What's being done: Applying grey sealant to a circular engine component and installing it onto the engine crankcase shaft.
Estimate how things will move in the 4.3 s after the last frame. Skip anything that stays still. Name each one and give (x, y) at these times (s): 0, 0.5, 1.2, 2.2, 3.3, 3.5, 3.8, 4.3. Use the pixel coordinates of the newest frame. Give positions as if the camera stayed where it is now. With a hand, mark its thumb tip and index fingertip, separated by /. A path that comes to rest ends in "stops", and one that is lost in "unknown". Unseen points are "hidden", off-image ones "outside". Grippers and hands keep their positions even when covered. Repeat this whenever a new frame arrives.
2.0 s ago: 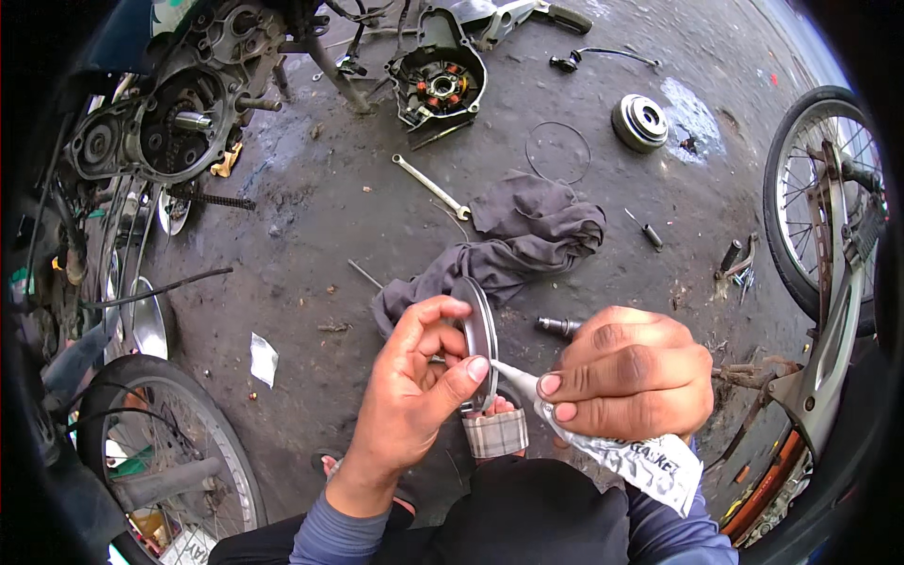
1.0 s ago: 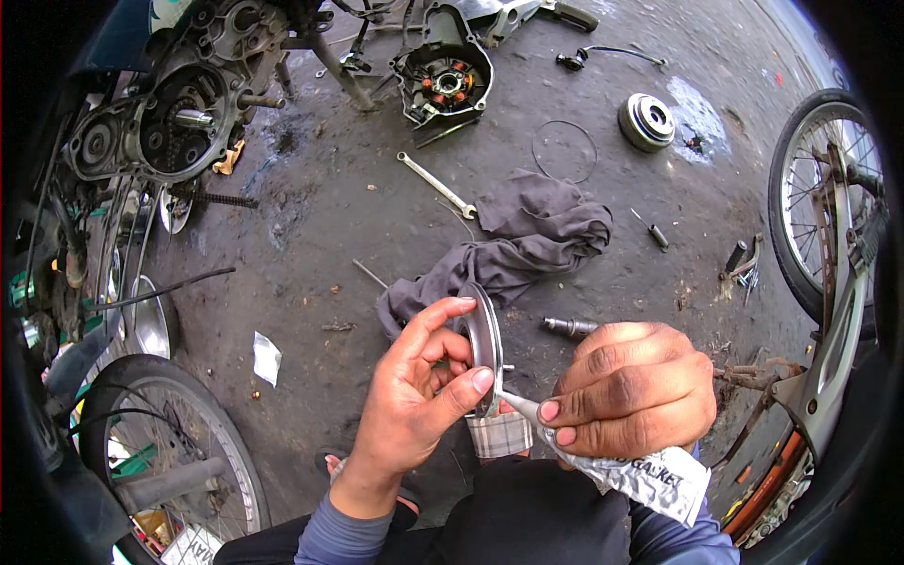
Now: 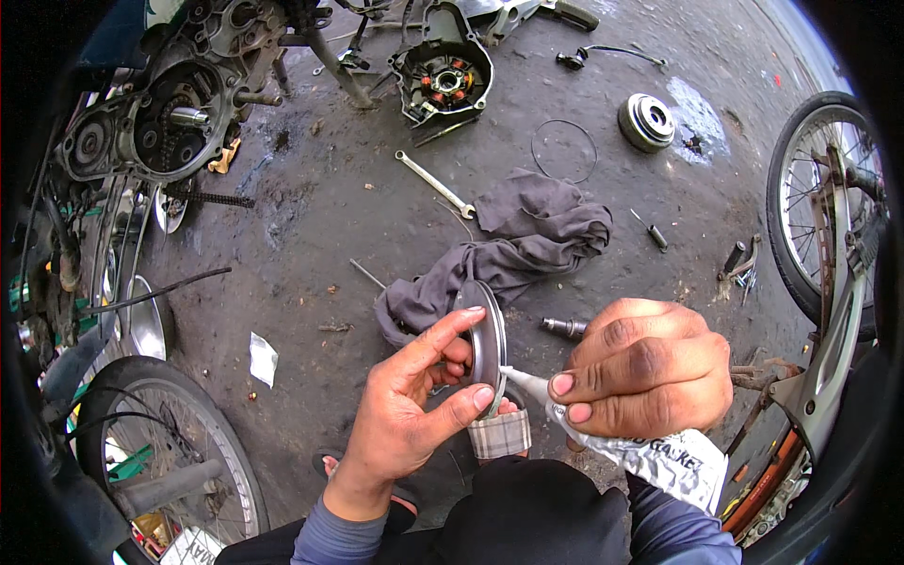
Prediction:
crumpled silver gasket sealant tube: (636, 448) (692, 333) (652, 377) (654, 365) (658, 395) (658, 390) (665, 382) (666, 401)
left hand: (490, 391)/(480, 313) (502, 383)/(490, 308) (510, 379)/(493, 304) (508, 400)/(489, 313) (508, 420)/(493, 326) (507, 422)/(489, 323) stops
right hand: (577, 439)/(582, 422) (695, 314)/(721, 256) (795, 356)/(682, 396) (768, 344)/(712, 379) (770, 413)/(664, 439) (771, 402)/(680, 423) (783, 391)/(692, 418) (780, 413)/(682, 437)

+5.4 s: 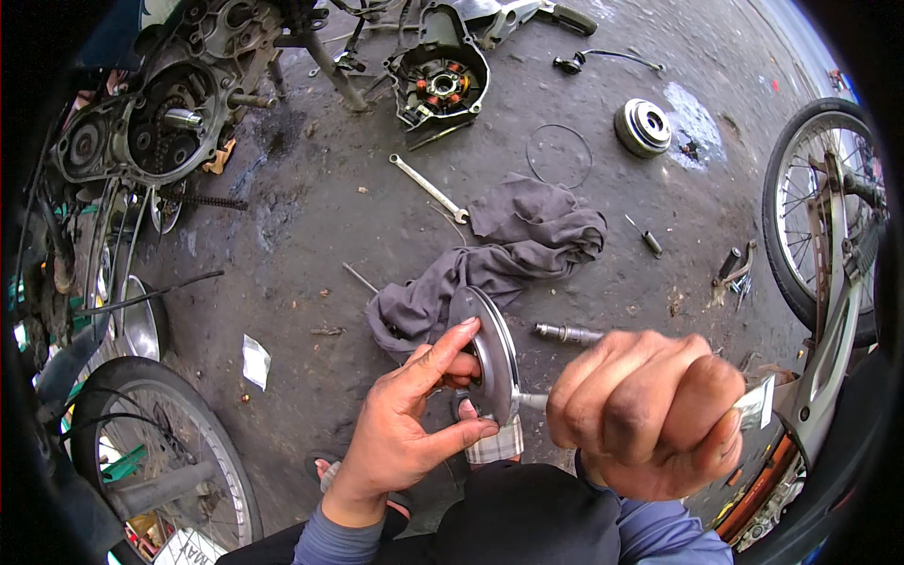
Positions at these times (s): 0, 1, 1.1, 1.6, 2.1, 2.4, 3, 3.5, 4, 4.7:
round grey metal engine plate: (493, 356) (484, 355) (487, 355) (488, 358) (484, 363) (477, 363) (460, 357) (454, 357) (454, 343) (451, 339)
crumpled silver gasket sealant tube: (653, 405) (652, 392) (652, 410) (653, 401) (655, 391) (653, 403) (657, 392) (653, 407) (633, 341) (629, 333)
left hand: (491, 430)/(471, 323) (482, 422)/(470, 324) (483, 421)/(471, 324) (481, 423)/(477, 331) (480, 427)/(474, 340) (477, 429)/(474, 347) (469, 425)/(470, 359) (461, 422)/(469, 371) (452, 395)/(467, 353) (448, 388)/(465, 352)
right hand: (780, 425)/(668, 447) (780, 416)/(672, 447) (780, 425)/(673, 454) (778, 417)/(674, 448) (786, 396)/(689, 427) (792, 403)/(680, 443) (815, 374)/(699, 435) (813, 392)/(690, 449) (775, 306)/(654, 377) (756, 274)/(652, 364)

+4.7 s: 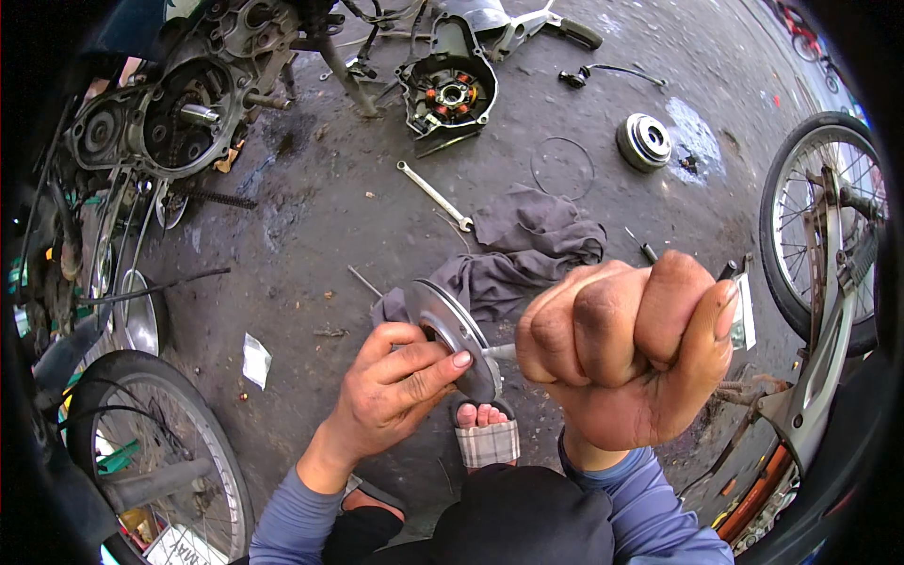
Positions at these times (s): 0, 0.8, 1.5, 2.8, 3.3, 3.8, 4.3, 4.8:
round grey metal engine plate: (458, 340) (451, 342) (446, 347) (448, 355) (445, 362) (432, 353) (436, 355) (442, 362)
crumpled silver gasket sealant tube: (633, 332) (645, 334) (634, 342) (622, 329) (609, 335) (598, 336) (595, 318) (572, 278)
left hand: (452, 389)/(472, 353) (441, 390)/(475, 374) (437, 400)/(468, 383) (440, 406)/(475, 397) (436, 409)/(470, 401) (423, 403)/(457, 394) (425, 404)/(461, 395) (426, 409)/(465, 396)
right hand: (749, 279)/(654, 361) (765, 265)/(678, 358) (752, 278)/(660, 368) (738, 259)/(652, 357) (699, 252)/(628, 353) (692, 262)/(617, 357) (699, 235)/(613, 342) (611, 182)/(565, 293)

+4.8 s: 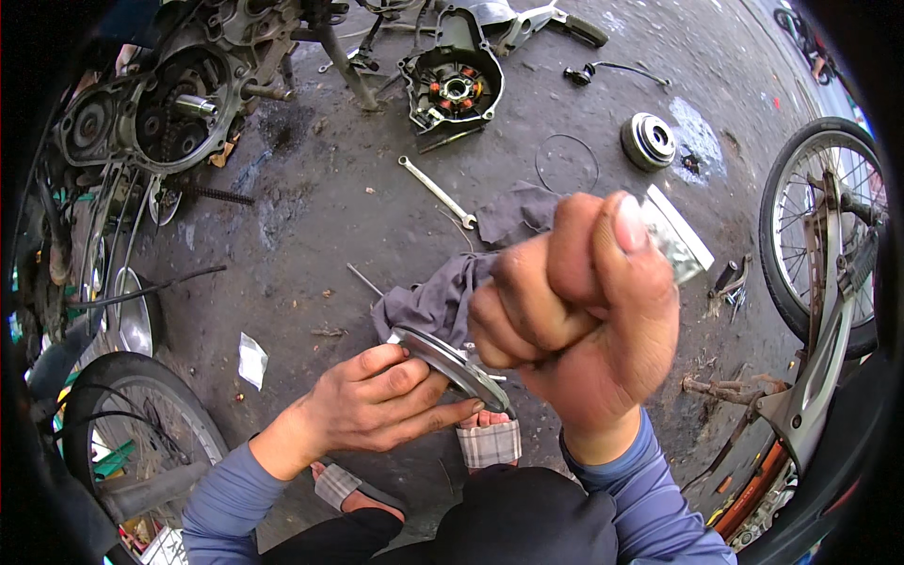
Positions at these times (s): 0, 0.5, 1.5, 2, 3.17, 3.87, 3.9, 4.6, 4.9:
round grey metal engine plate: (449, 364) (423, 314) (451, 301) (464, 327) (478, 325) (481, 345) (479, 345) (479, 341) (478, 333)
crumpled silver gasket sealant tube: (600, 285) (647, 282) (687, 298) (693, 271) (649, 296) (652, 324) (648, 329) (662, 303) (645, 305)
left hand: (433, 413)/(473, 399) (419, 360)/(423, 299) (458, 345)/(443, 295) (461, 364)/(444, 312) (483, 358)/(464, 310) (480, 344)/(465, 309) (477, 344)/(462, 309) (486, 354)/(465, 318) (484, 345)/(464, 309)
right hand: (642, 188)/(591, 301) (696, 205)/(672, 274) (740, 240)/(692, 268) (807, 245)/(691, 178) (741, 207)/(680, 295) (805, 356)/(662, 362) (800, 373)/(656, 369) (722, 256)/(688, 281) (747, 278)/(694, 312)

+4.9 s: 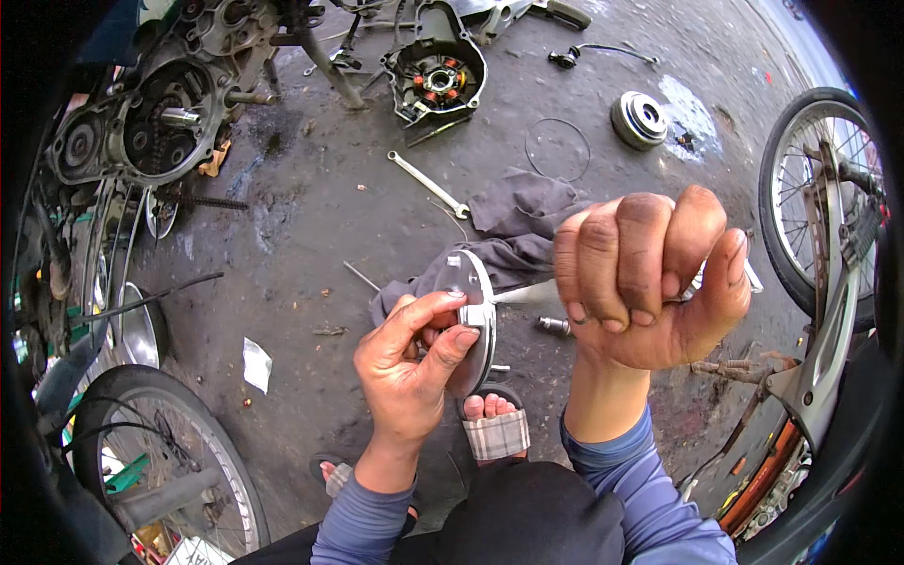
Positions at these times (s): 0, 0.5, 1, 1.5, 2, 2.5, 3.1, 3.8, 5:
round grey metal engine plate: (472, 321) (473, 315) (474, 317) (472, 320) (472, 317) (488, 312) (486, 311) (479, 314) (480, 319)
crumpled silver gasket sealant tube: (636, 278) (648, 300) (650, 277) (650, 300) (648, 318) (662, 271) (660, 287) (656, 321) (656, 301)
left hand: (478, 332)/(456, 297) (472, 320)/(454, 290) (465, 317)/(452, 286) (473, 322)/(454, 290) (463, 324)/(444, 313) (487, 370)/(471, 317) (486, 373)/(478, 302) (488, 381)/(475, 290) (491, 389)/(473, 294)
right hand: (743, 242)/(689, 283) (752, 283)/(695, 303) (761, 185)/(696, 242) (743, 196)/(683, 282) (744, 220)/(678, 304) (738, 163)/(689, 245) (731, 175)/(675, 264) (743, 205)/(666, 297) (730, 178)/(665, 272)

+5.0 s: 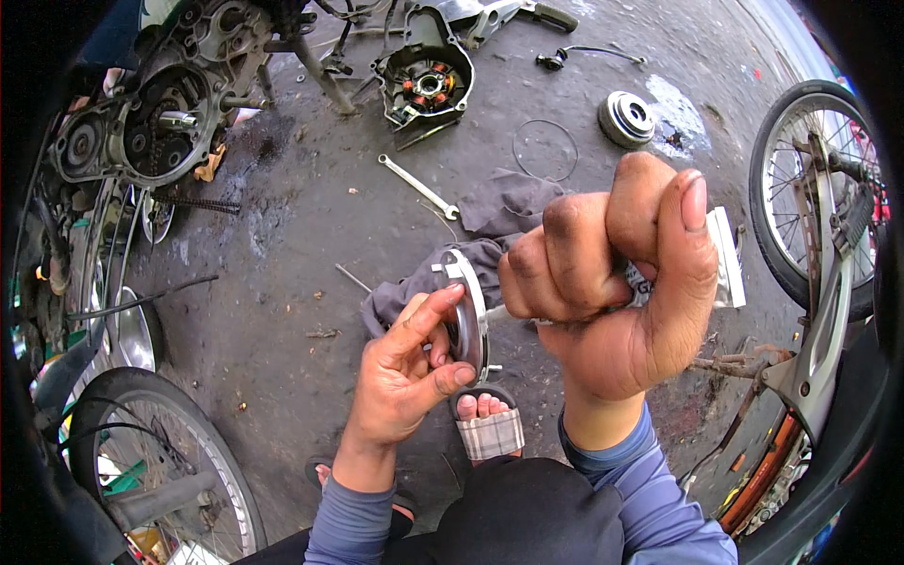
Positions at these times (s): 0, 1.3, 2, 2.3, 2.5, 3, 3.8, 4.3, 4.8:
crumpled silver gasket sealant tube: (633, 282) (625, 254) (632, 279) (627, 270) (625, 306) (636, 282) (631, 323) (625, 330) (627, 314)
left hand: (480, 385)/(461, 290) (473, 379)/(459, 284) (482, 367)/(461, 274) (478, 360)/(455, 268) (478, 356)/(454, 267) (480, 352)/(455, 265) (479, 348)/(453, 263) (478, 343)/(453, 261) (479, 334)/(457, 258)
right hand: (702, 158)/(642, 254) (682, 147)/(633, 228) (707, 171)/(644, 252) (705, 175)/(634, 256) (709, 205)/(635, 289) (724, 200)/(645, 273) (731, 246)/(643, 308) (719, 256)/(629, 321) (733, 253)/(632, 308)

